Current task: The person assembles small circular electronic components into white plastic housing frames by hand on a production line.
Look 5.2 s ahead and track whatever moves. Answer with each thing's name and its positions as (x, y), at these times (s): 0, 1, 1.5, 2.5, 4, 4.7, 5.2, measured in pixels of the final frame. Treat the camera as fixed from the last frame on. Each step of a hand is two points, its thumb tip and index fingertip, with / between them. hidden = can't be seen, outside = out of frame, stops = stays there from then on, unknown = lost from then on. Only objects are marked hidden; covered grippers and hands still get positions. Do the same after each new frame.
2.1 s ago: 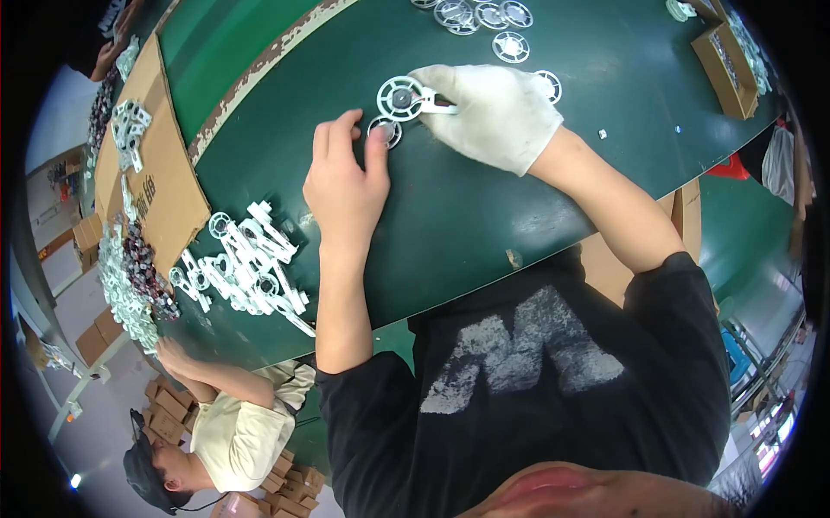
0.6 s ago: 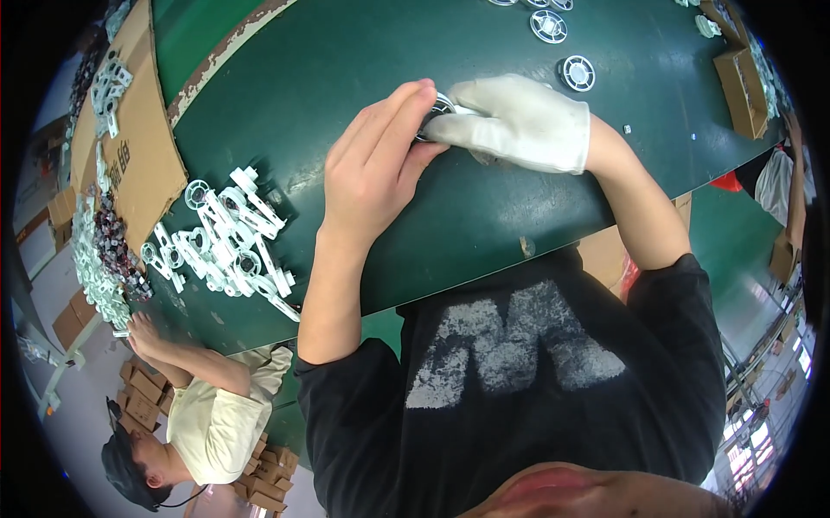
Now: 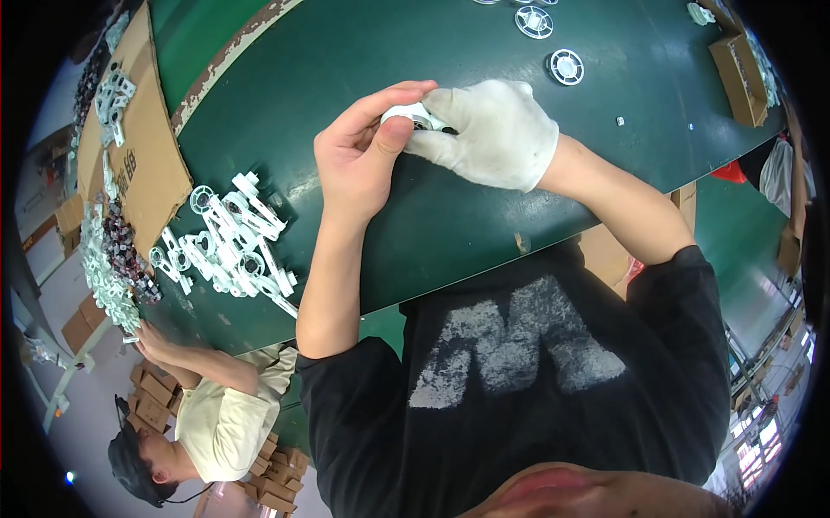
white plastic fan housing: (416, 118) (303, 49) (278, 27) outside hidden hidden hidden
round silver grille cover: hidden (271, 53) (255, 28) outside hidden hidden hidden
white plastic fan housing: (211, 210) (217, 195) (218, 191) (709, 11) (448, 126) (454, 119) (453, 120)
round silver grille cover: (564, 67) (564, 67) (564, 67) (578, 69) (426, 128) (428, 122) (426, 121)
left hand: (409, 120)/(417, 88) (251, 42)/(265, 47) (205, 175)/(196, 185) (557, 83)/(565, 61) (465, 154)/(438, 104) (455, 154)/(425, 93) (452, 150)/(419, 97)
right hand: (409, 139)/(426, 118) (398, 122)/(395, 122) (415, 129)/(409, 126) outside (457, 147)/(451, 119) (466, 139)/(459, 125) (461, 143)/(456, 129)

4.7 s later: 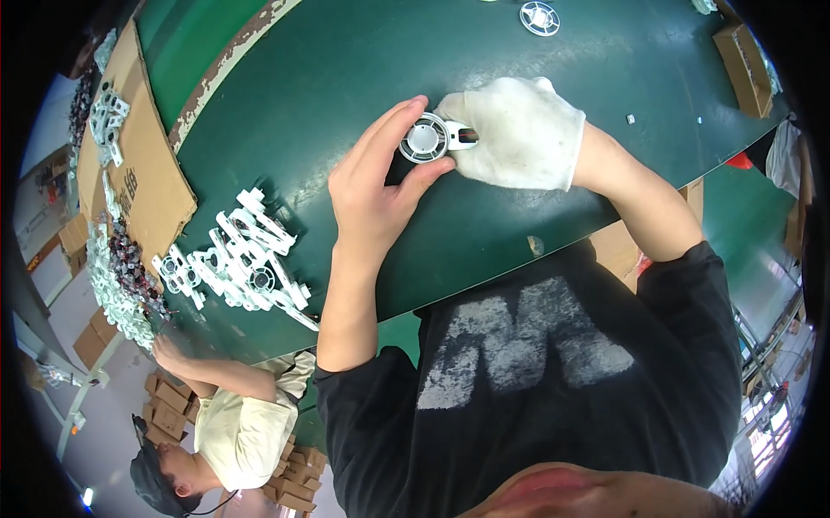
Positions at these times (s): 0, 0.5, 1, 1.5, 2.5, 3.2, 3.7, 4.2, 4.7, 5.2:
white plastic fan housing: (449, 136) (448, 137) (432, 144) (404, 164) hidden outside outside outside hidden hidden
round silver grille cover: (423, 137) (421, 138) (422, 163) (395, 176) hidden outside outside hidden hidden hidden
white plastic fan housing: hidden hidden hidden hidden (220, 238) (447, 104) outside (426, 66) (434, 102) (431, 107)
round silver grille cover: (539, 18) (539, 18) (539, 18) (539, 18) (539, 18) (539, 18) (503, 39) (358, 108) (401, 110) (398, 110)
left hand: (454, 160)/(420, 102) (450, 156)/(413, 106) (456, 191)/(421, 115) (440, 169)/(424, 125) (262, 232)/(237, 236) (386, 123)/(397, 103) (507, 67)/(485, 40) (341, 104)/(332, 95) (426, 126)/(392, 83) (430, 127)/(392, 87)
right hand: (464, 145)/(456, 129) (459, 149)/(454, 133) (410, 183)/(424, 157) (417, 165)/(433, 137) (412, 108)/(402, 90) (413, 55)/(386, 97) outside (436, 79)/(414, 35) (441, 102)/(411, 63) (441, 112)/(401, 60)

